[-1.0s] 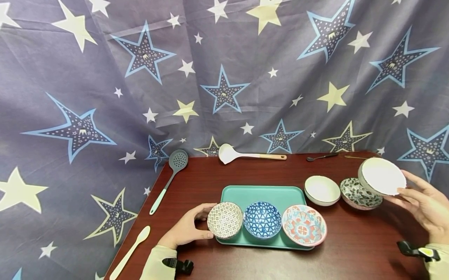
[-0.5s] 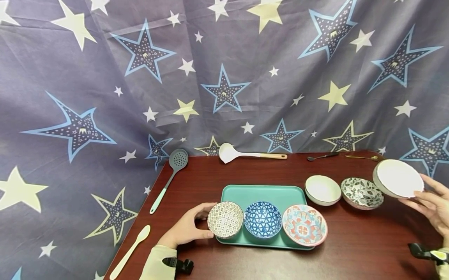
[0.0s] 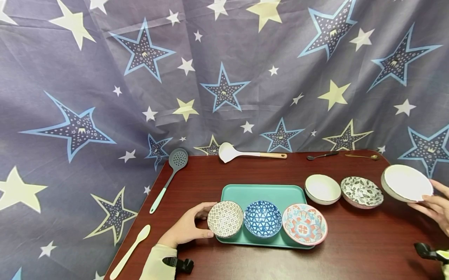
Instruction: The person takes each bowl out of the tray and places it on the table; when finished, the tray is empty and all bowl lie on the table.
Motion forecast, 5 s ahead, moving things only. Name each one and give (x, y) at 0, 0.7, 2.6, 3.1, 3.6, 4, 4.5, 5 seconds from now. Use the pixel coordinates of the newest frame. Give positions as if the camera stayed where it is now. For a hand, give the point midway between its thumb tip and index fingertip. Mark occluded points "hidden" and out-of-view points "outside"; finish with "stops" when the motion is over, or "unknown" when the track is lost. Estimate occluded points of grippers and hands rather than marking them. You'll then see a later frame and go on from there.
large white bowl: (407, 184) (406, 193) hidden (406, 196) stops

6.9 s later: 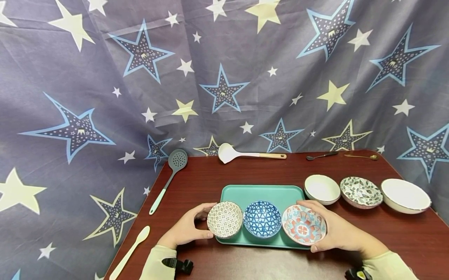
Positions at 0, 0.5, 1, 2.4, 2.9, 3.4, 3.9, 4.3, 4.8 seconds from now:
pink and blue floral bowl: (304, 225) (305, 225) (310, 219) (336, 226) (333, 225) stops
right hand: (299, 223) (300, 222) (305, 217) (328, 225) (327, 225) (327, 224) (326, 223) (329, 219) (319, 201)

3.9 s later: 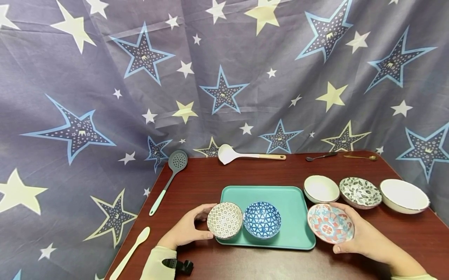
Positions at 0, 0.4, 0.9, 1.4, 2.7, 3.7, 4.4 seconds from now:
right hand: (326, 224) (329, 220) (318, 201) (293, 195) (267, 204) stops

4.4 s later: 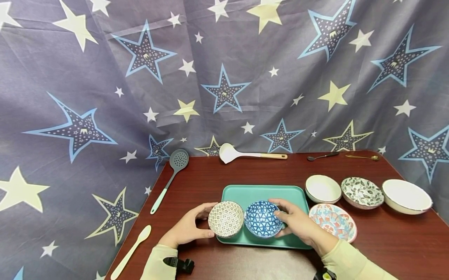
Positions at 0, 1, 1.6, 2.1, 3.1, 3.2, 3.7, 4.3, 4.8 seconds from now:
blue geometric patterned bowl: (264, 219) (266, 214) (276, 207) (291, 206) (326, 203) (330, 204) (346, 205) (368, 212) (379, 222)
right hand: (266, 206) (271, 200) (281, 194) (295, 192) (332, 194) (337, 195) (355, 197) (378, 206) (389, 216)

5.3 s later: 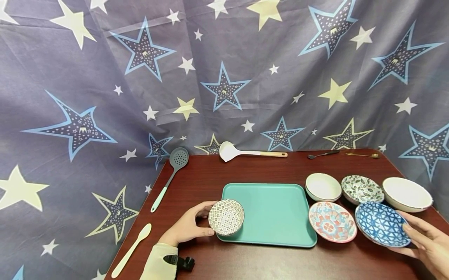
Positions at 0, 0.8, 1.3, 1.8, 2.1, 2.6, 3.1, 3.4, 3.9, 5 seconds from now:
left hand: (212, 215) (212, 215) (212, 216) (212, 217) (212, 217) (212, 218) (212, 220) (212, 221) (211, 221) (211, 226)

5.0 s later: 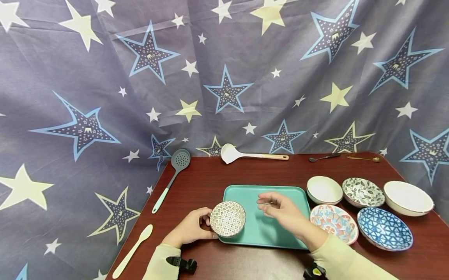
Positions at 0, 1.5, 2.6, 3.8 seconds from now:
beige lattice patterned bowl: (228, 219) (228, 219) (233, 216) (269, 201)
right hand: (256, 201) (232, 207) (238, 205) (273, 190)

